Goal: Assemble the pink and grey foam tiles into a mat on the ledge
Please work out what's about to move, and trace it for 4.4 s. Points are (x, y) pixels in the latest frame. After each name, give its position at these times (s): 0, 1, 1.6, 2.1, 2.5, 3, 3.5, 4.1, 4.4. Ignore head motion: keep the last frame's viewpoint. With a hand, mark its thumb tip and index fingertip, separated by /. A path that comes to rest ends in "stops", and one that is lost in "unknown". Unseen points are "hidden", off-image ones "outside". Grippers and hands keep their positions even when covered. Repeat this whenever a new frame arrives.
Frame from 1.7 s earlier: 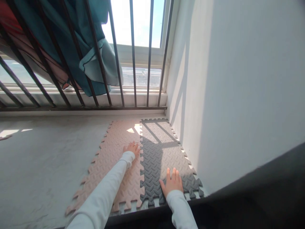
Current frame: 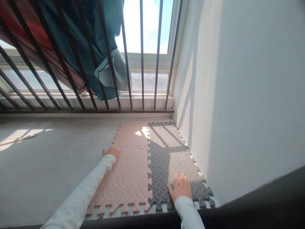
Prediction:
right hand: (171, 186)/(177, 175) (171, 188)/(175, 177) (169, 185)/(176, 173) (168, 201)/(169, 190) (161, 213)/(160, 198) (163, 222)/(160, 198) stops

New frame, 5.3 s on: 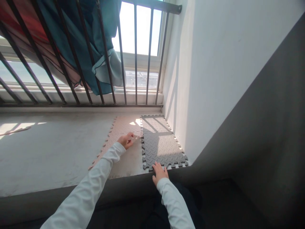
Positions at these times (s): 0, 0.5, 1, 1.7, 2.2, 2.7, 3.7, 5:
pink foam tile: (119, 145) (121, 148) (123, 148) (115, 155) (114, 159) (109, 151) hidden (93, 139)
left hand: (131, 141)/(133, 139) (138, 160)/(143, 156) unknown
right hand: (154, 178)/(151, 165) (143, 158)/(143, 156) (139, 158)/(140, 157) unknown

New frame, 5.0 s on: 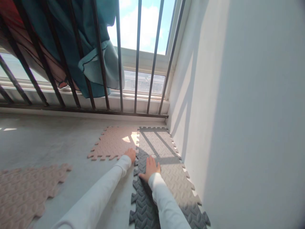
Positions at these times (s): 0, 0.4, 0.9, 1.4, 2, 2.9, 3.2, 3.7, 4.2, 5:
pink foam tile: hidden (116, 141) (112, 128) (67, 119) outside outside outside outside outside outside
right hand: (141, 175)/(148, 158) (140, 175)/(148, 156) (141, 175)/(147, 156) (141, 175)/(148, 156) (148, 197)/(153, 183) (163, 228)/(163, 215) outside/(164, 215) outside/(163, 215) outside outside

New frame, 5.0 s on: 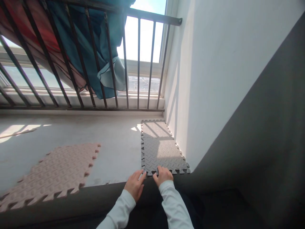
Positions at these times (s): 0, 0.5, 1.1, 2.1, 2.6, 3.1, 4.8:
grey foam tile: (155, 129) (155, 130) (157, 131) (156, 130) (155, 129) (158, 124) (58, 169)
grey foam tile: (162, 155) (163, 156) (165, 160) stops
left hand: (139, 185)/(146, 173) (146, 174)/(151, 167) (149, 181)/(155, 173) unknown
right hand: (157, 173)/(157, 170) (155, 177)/(156, 175) (161, 175)/(160, 174) (154, 170)/(160, 161) (153, 171)/(160, 161) (153, 169)/(160, 160) (163, 171)/(168, 164)

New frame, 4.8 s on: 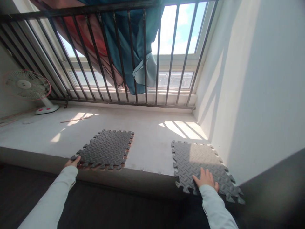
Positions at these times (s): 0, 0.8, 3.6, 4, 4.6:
grey foam tile: (201, 166) (201, 166) (197, 164) (196, 161) (189, 155)
left hand: (81, 155)/(77, 160) (122, 165)/(126, 164) unknown
right hand: (195, 174)/(201, 168) (202, 176)/(207, 172) (213, 181)/(221, 183) (219, 176)/(220, 177) (202, 177)/(205, 166)

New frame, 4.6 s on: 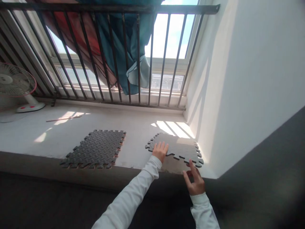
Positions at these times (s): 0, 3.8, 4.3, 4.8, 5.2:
grey foam tile: (175, 151) hidden hidden (98, 146) (98, 146)

